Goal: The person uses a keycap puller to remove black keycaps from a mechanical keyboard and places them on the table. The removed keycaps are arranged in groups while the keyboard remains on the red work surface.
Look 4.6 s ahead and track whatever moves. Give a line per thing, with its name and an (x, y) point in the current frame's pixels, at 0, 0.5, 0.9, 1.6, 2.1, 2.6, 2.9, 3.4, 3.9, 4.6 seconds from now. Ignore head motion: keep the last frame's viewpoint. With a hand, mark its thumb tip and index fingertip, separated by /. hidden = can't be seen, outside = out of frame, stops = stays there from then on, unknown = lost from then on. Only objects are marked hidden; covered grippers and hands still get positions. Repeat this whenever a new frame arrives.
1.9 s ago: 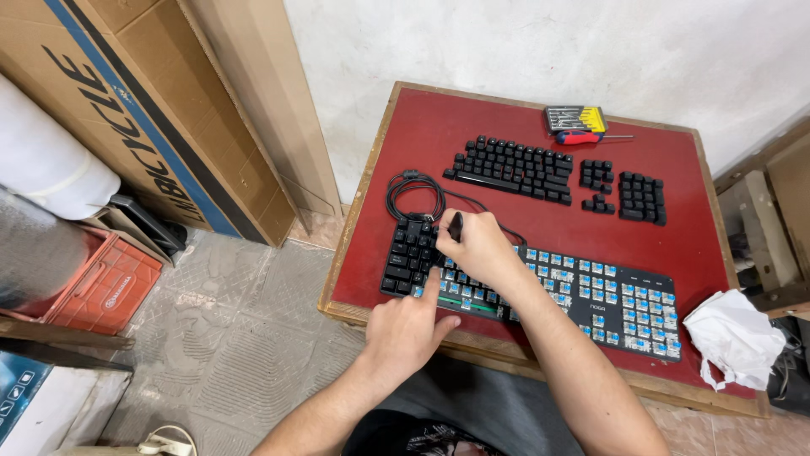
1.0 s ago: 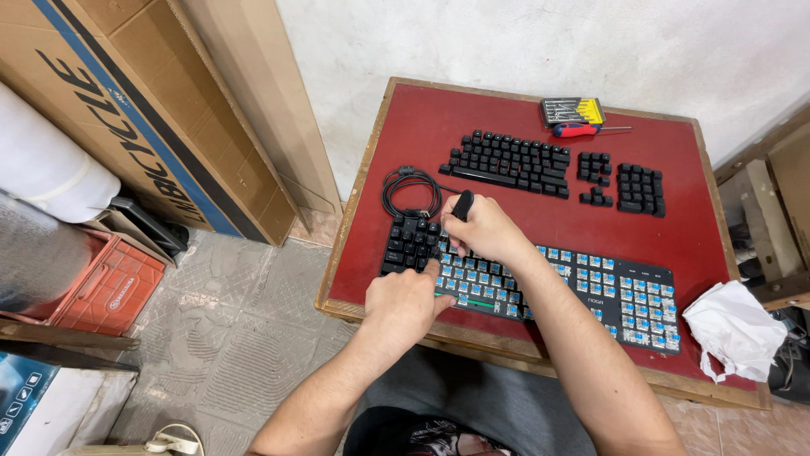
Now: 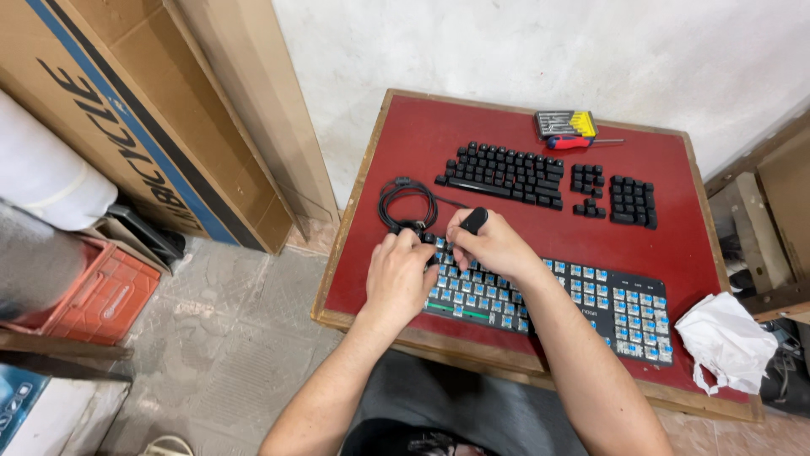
wire keycap puller with black handle: (467, 227) (478, 222) (500, 210) (566, 192) (562, 196) stops
black keycap: (434, 258) (426, 250) (418, 230) (447, 147) (451, 152) (455, 157) stops
left hand: (433, 274)/(432, 257) (430, 258)/(429, 244) (413, 238)/(415, 225) (447, 157)/(452, 145) (449, 151)/(454, 145) (448, 152)/(453, 150) (449, 153)/(453, 152) (452, 155)/(453, 150) (455, 156)/(454, 146) (452, 156)/(455, 142)
right hand: (451, 237)/(445, 247) (457, 222)/(450, 231) (480, 204)/(471, 213) (547, 184)/(538, 190) stops

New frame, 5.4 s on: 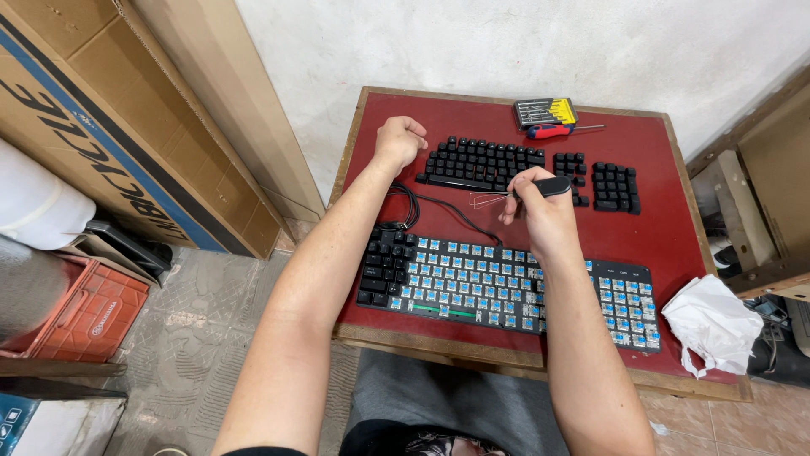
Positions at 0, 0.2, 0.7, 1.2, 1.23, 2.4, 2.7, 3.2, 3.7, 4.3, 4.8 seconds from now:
wire keycap puller with black handle: (534, 190) (530, 189) (472, 216) (430, 235) (428, 236) (425, 219) (414, 230) (424, 220) (423, 216) (433, 211) (435, 217)
left hand: (420, 143)/(425, 134) (414, 149)/(422, 139) (390, 240)/(399, 233) (419, 296)/(408, 277) (421, 297)/(408, 277) (433, 299)/(410, 271) (432, 305)/(409, 274) (435, 301)/(408, 270) (433, 299)/(407, 269) (430, 300)/(410, 271) (423, 300)/(409, 269)
right hand: (516, 181)/(507, 188) (512, 181)/(502, 187) (465, 224)/(451, 215) (413, 250)/(415, 247) (411, 250)/(413, 247) (415, 232)/(414, 239) (403, 241)/(407, 243) (410, 232)/(412, 239) (409, 230)/(412, 237) (419, 224)/(417, 232) (422, 224)/(421, 234)

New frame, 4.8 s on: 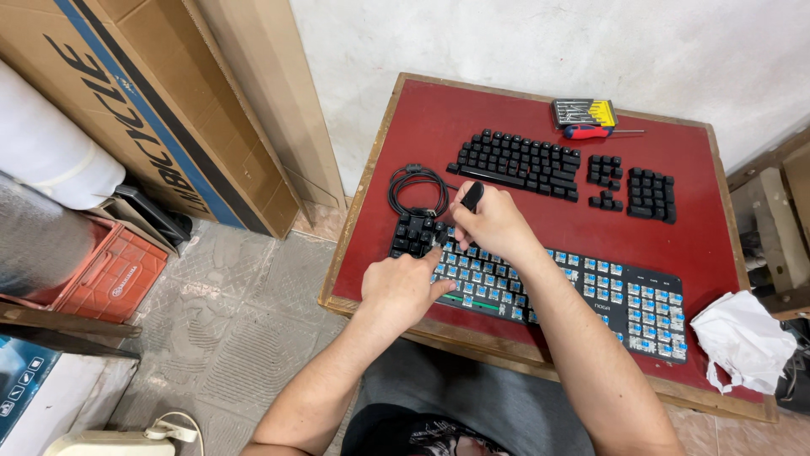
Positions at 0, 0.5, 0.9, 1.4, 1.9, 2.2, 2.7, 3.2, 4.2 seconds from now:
wire keycap puller with black handle: (468, 201) (479, 199) (483, 200) (510, 232) (589, 195) (621, 171) (621, 172) (624, 173) (565, 180)
black keycap: (440, 237) (450, 234) (449, 233) (449, 225) (457, 136) (457, 121) (467, 134) stops
left hand: (449, 283)/(436, 252) (448, 270)/(434, 244) (453, 255)/(442, 222) (453, 236)/(455, 216) (463, 145)/(462, 130) (457, 125)/(463, 116) (463, 127)/(468, 127) (464, 127)/(468, 130) (432, 168)/(442, 165)
right hand: (454, 207)/(452, 218) (464, 207)/(460, 217) (465, 207)/(461, 219) (493, 217)/(482, 222) (574, 176)/(564, 180) (611, 154)/(602, 157) (609, 158)/(602, 162) (611, 159)/(603, 161) (552, 173)/(546, 174)

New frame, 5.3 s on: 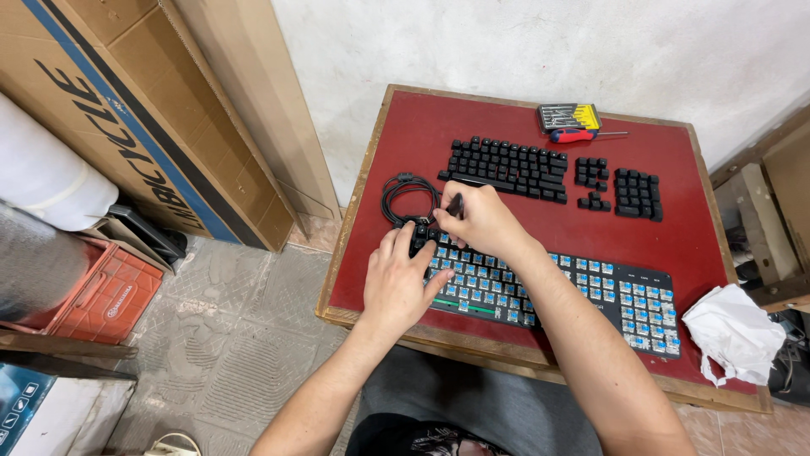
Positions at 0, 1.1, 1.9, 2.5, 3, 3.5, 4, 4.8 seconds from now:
wire keycap puller with black handle: (452, 208) (449, 201) (461, 194) (468, 202) (479, 202) (485, 208) (461, 221) (476, 223)
black keycap: (432, 236) (432, 236) (432, 235) (434, 237) (437, 233) (435, 214) (426, 205) (436, 188)
left hand: (450, 271)/(432, 248) (456, 271)/(431, 246) (450, 264)/(431, 247) (425, 241)/(425, 230) (439, 242)/(441, 225) (437, 220)/(442, 206) (425, 210)/(430, 201) (443, 198)/(441, 176)
right hand: (439, 217)/(442, 217) (434, 210)/(437, 214) (449, 206)/(445, 211) (455, 211)/(451, 218) (465, 209)/(459, 216) (470, 207)/(463, 214) (449, 213)/(446, 219) (457, 212)/(459, 221)

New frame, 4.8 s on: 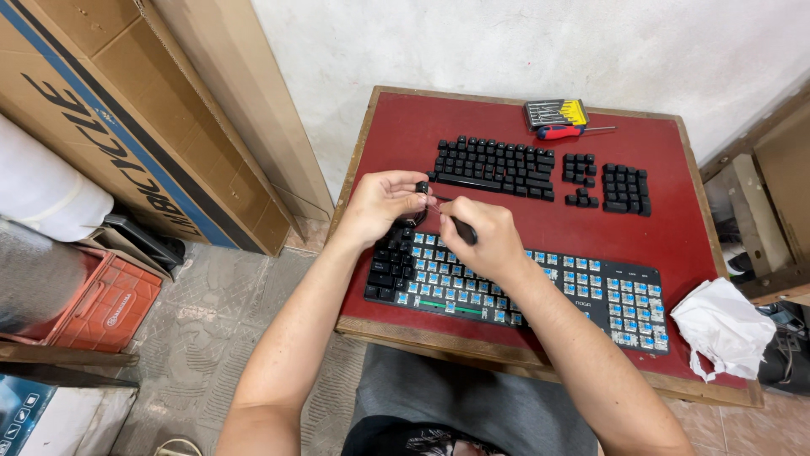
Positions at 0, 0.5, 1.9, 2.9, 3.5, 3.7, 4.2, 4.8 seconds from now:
wire keycap puller with black handle: (458, 224) (565, 178) (582, 181) (577, 188) (588, 189) (612, 186) (616, 186) (620, 184)
black keycap: (421, 189) (432, 132) (454, 137) stops
left hand: (427, 199)/(425, 178) (434, 136)/(437, 124) (452, 132)/(455, 130) (446, 134)/(452, 132) (445, 131)/(459, 129) (441, 132)/(463, 133) stops
right hand: (439, 214)/(441, 223) (548, 168)/(540, 168) (571, 171)/(562, 169) (565, 177)/(555, 176) (577, 177)/(567, 176) (598, 174)/(587, 174) (603, 174)/(594, 173) (607, 173)/(599, 172)

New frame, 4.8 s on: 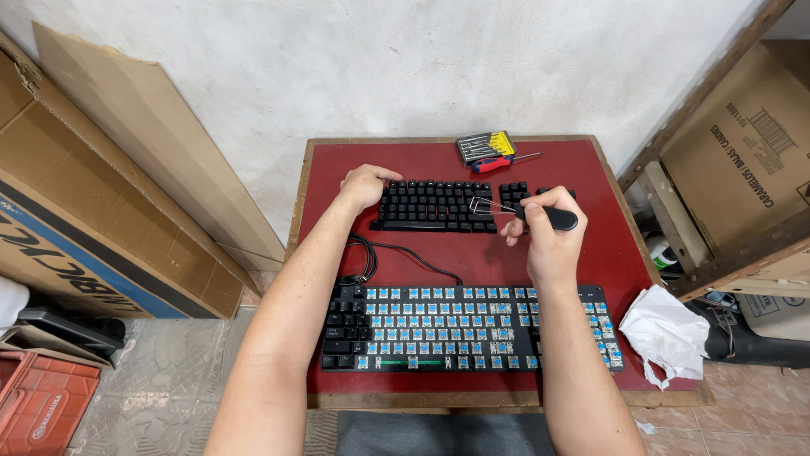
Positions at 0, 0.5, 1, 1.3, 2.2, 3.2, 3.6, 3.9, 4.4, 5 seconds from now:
wire keycap puller with black handle: (542, 215) (542, 216) (542, 216) (543, 215) (540, 216) (485, 227) (452, 287) (490, 325) (395, 328) (352, 339)
left hand: (376, 180)/(399, 177) (378, 180)/(401, 177) (376, 179)/(399, 175) (393, 168)/(414, 168) (420, 173)/(434, 181) (332, 229)/(350, 218) (300, 337)/(326, 330) (318, 357)/(333, 351) (319, 384)/(319, 377) (339, 385)/(337, 377)
right hand: (529, 206)/(521, 206) (530, 205)/(522, 205) (529, 206)/(521, 205) (530, 206)/(522, 205) (528, 206)/(521, 205) (471, 224)/(464, 227) (436, 289)/(433, 289) (460, 324)/(467, 339) (372, 340)/(392, 341) (331, 353)/(350, 355)

